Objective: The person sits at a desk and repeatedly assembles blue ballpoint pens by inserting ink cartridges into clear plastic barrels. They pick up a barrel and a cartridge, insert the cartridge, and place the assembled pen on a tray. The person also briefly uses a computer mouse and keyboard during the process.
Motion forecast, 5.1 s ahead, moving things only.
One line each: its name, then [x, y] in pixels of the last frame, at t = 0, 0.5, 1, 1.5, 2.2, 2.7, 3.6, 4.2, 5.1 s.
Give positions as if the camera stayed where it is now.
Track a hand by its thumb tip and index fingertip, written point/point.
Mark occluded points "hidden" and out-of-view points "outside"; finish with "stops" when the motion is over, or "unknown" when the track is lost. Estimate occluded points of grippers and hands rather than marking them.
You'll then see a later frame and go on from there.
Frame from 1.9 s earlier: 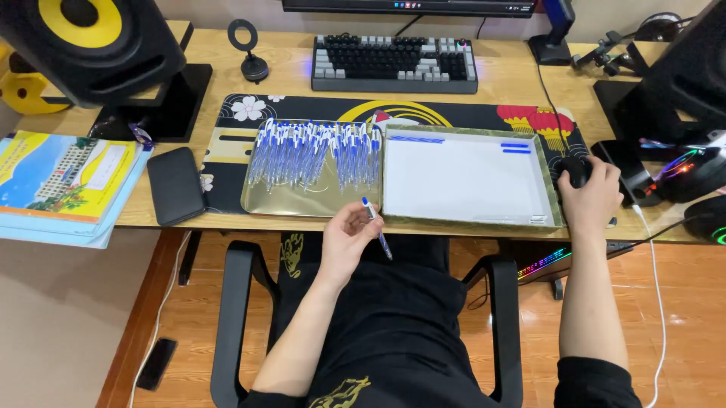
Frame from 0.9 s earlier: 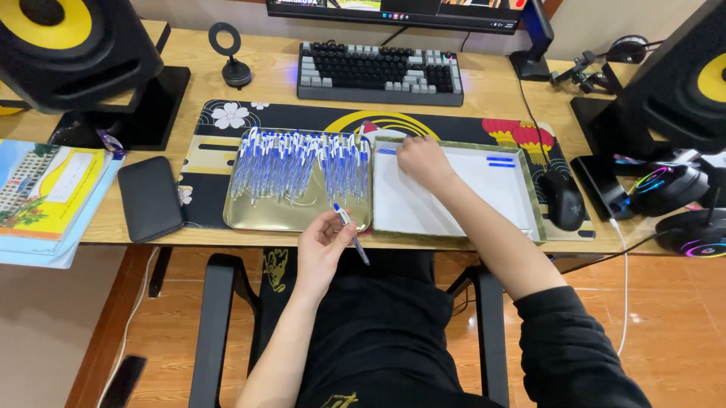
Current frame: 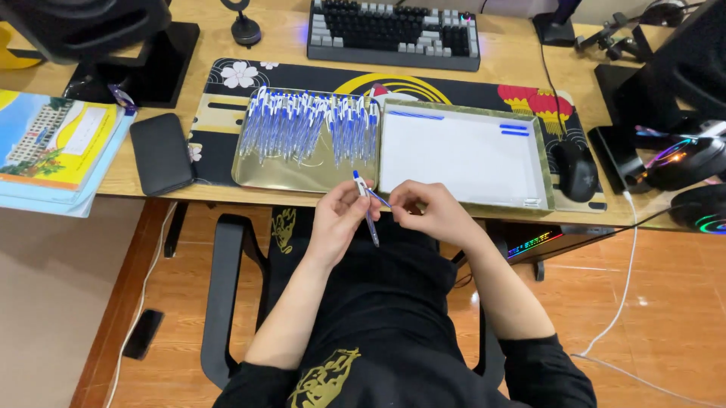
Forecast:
black computer mouse: [575, 170] [575, 170] [575, 170] [575, 170] [575, 170] [575, 170] [576, 166] [560, 165] [564, 165]
clear pen barrel with white clip: [368, 211] [367, 202] [402, 221] [393, 212] [392, 212] [394, 220] [388, 214] stops
thin blue ink cartridge: [386, 203] [396, 213] [441, 214] [431, 227] [426, 230] [421, 220] [398, 203] stops
blue pen push button: [355, 175] [368, 178] [377, 198] [364, 191] [363, 191] [372, 194] [363, 179] stops
left hand: [368, 197]/[371, 182] [370, 199]/[374, 185] [400, 217]/[397, 201] [388, 206]/[386, 193] [387, 206]/[385, 193] [395, 215]/[391, 202] [382, 202]/[384, 185] [384, 202]/[380, 179] [381, 202]/[378, 179]
right hand: [395, 212]/[387, 205] [407, 218]/[398, 215] [421, 212]/[432, 212] [410, 218]/[412, 219] [405, 219]/[406, 221] [419, 217]/[419, 197] [563, 162]/[581, 148] [562, 145]/[552, 142] [551, 158]/[570, 149]

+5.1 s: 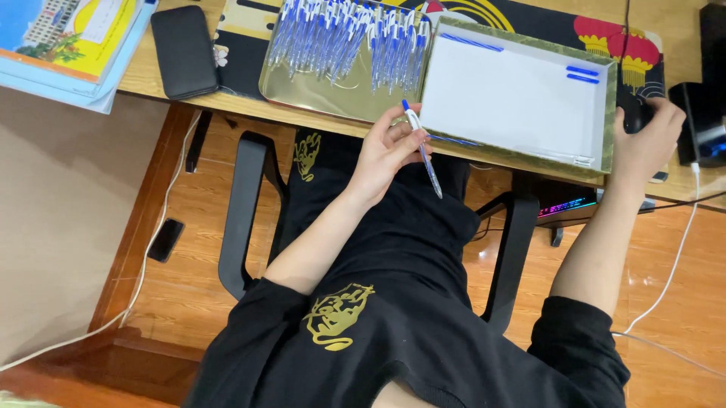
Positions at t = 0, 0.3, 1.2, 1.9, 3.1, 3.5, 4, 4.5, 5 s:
clear pen barrel with white clip: [423, 151] [424, 154] [418, 153] [420, 158] [427, 158] [426, 160] [422, 161] [399, 137] [429, 146]
thin blue ink cartridge: [445, 139] [445, 139] [437, 134] [440, 139] [452, 139] [517, 104] [472, 99] [435, 95] [545, 28]
blue pen push button: [405, 105] [407, 108] [404, 105] [395, 115] [421, 109] [440, 114] [444, 111] [415, 96] [500, 86]
left hand: [423, 135]/[421, 108] [421, 137]/[420, 111] [417, 135]/[415, 112] [417, 139]/[417, 115] [425, 139]/[420, 116] [430, 145]/[426, 123] [434, 147]/[432, 123] [407, 130]/[408, 112] [427, 145]/[445, 136]
right hand: [621, 112]/[649, 103] [670, 106]/[656, 97] [653, 90]/[653, 84] [627, 111]/[644, 92] [486, 144]/[477, 122] [513, 106]/[492, 101] [475, 44]/[469, 47] [405, 105]/[401, 91] [524, 35]/[528, 36]

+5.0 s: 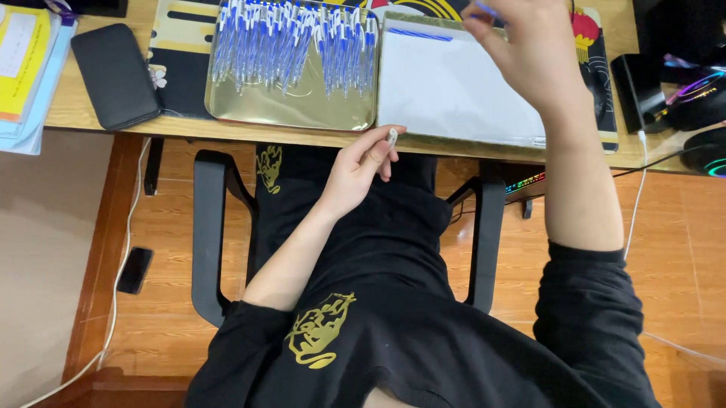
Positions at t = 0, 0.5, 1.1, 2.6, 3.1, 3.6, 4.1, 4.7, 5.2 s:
clear pen barrel with white clip: [389, 143] [397, 145] [388, 140] [390, 172] [411, 149] [424, 80] [437, 30] [441, 127] [449, 133]
thin blue ink cartridge: [488, 10] [505, 52] [595, 45] [448, 169] [453, 133] [459, 92] [460, 46] [419, 93] [428, 103]
blue pen push button: [451, 75] [508, 60] [519, 61] stops
blue ink cartridge with spring: hidden hidden hidden hidden hidden [403, 123] [409, 118] [414, 116] [416, 115]
left hand: [387, 142]/[405, 130] [393, 146]/[410, 133] [385, 144]/[397, 132] [357, 126]/[371, 123] [382, 137]/[394, 135] [388, 145]/[398, 140] [392, 150]/[402, 146] stops
right hand: [469, 20]/[473, 20] [510, 61]/[524, 64] [594, 49]/[600, 53] [424, 169]/[410, 150] [397, 150]/[386, 147] [412, 86]/[417, 86] [439, 48]/[438, 38] [399, 124]/[408, 106] [419, 132]/[421, 116]

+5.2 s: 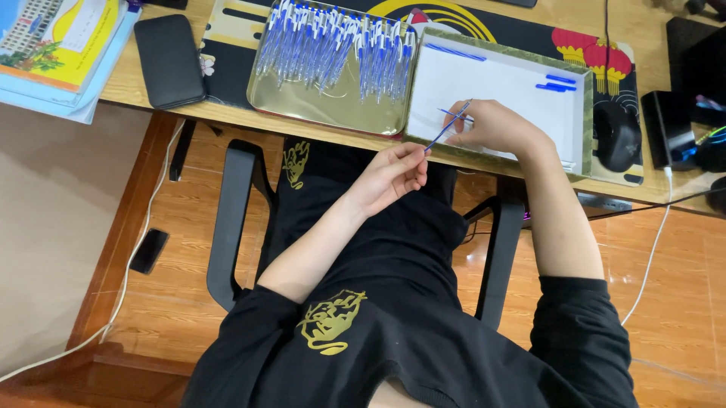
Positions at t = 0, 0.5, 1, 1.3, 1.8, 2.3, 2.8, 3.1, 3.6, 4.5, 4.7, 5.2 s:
clear pen barrel with white clip: [476, 147] [482, 136] [488, 124] [527, 123] [489, 106] [546, 144] [553, 153] [550, 154] stops
thin blue ink cartridge: [459, 116] [444, 114] [501, 109] [540, 110] [495, 93] [560, 127] [572, 126] [554, 126] [566, 66] [428, 113] [430, 115] [447, 95]
blue ink cartridge with spring: [448, 125] [446, 119] [441, 115] [440, 116] [435, 114] [429, 113] [430, 112] [457, 133] [457, 134] [419, 107] [417, 106] [413, 102]
left hand: [419, 153]/[427, 153] [417, 150]/[425, 151] [416, 148]/[423, 149] [417, 148]/[422, 147] [416, 148]/[420, 146] [413, 145]/[419, 145] [413, 145]/[419, 144] [424, 153]/[428, 154] [425, 157]/[429, 158] [402, 139]/[409, 141] [400, 138]/[407, 137] [401, 137]/[407, 135]
right hand: [447, 142]/[450, 128] [431, 138]/[432, 120] [489, 123]/[490, 125] [529, 120]/[526, 126] [492, 102]/[488, 103] [554, 142]/[550, 145] [557, 132]/[557, 136] [528, 127]/[518, 111] [539, 68]/[537, 72] [409, 133]/[411, 127] [410, 130]/[409, 125] [427, 94]/[427, 115]

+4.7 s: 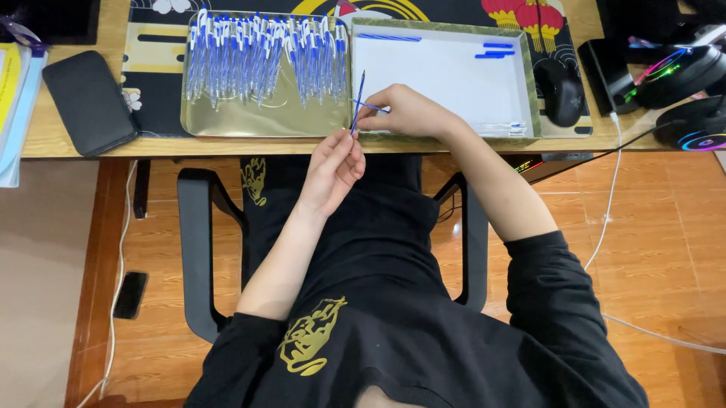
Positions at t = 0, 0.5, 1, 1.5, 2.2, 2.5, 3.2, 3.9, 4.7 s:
thin blue ink cartridge: [374, 109] [384, 87] [392, 29] [385, 45] hidden hidden [578, 22] hidden hidden
left hand: [349, 138]/[356, 136] [349, 137]/[354, 133] [372, 151]/[392, 138] [386, 162]/[405, 160] [385, 161]/[403, 162] [382, 160]/[401, 160] [271, 113]/[284, 103] [221, 106]/[232, 96] [247, 106]/[251, 94]
right hand: [357, 128]/[356, 123] [364, 89]/[369, 111] [390, 29]/[390, 31] [392, 46]/[393, 44] [387, 31]/[386, 35] [392, 32]/[393, 36] [572, 22]/[569, 42] [541, 90]/[566, 60] [540, 90]/[564, 56]

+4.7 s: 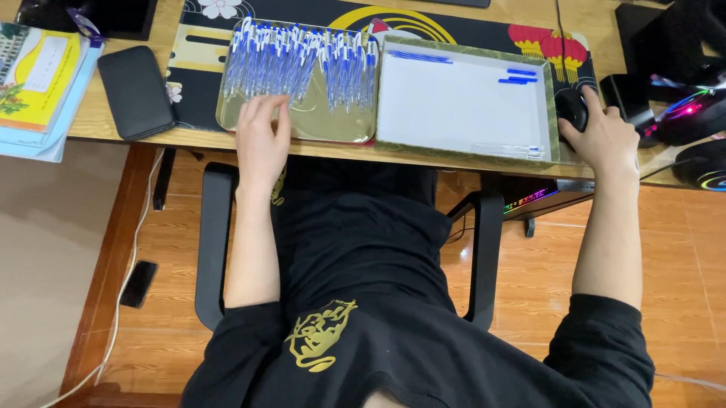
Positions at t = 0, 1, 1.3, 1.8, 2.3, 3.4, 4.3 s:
blue and white ballpoint pen: hidden hidden hidden hidden hidden [324, 115] [385, 162]
left hand: [284, 108]/[288, 97] [291, 84]/[281, 68] [286, 74]/[279, 67] [285, 70]/[280, 66] [278, 83]/[277, 64] [327, 125]/[329, 105] [388, 166]/[393, 152]
right hand: [561, 119]/[586, 88] [558, 120]/[585, 88] [559, 119]/[589, 93] [557, 119]/[581, 91] [558, 117]/[583, 87] [559, 126]/[574, 97] [509, 136]/[461, 160]

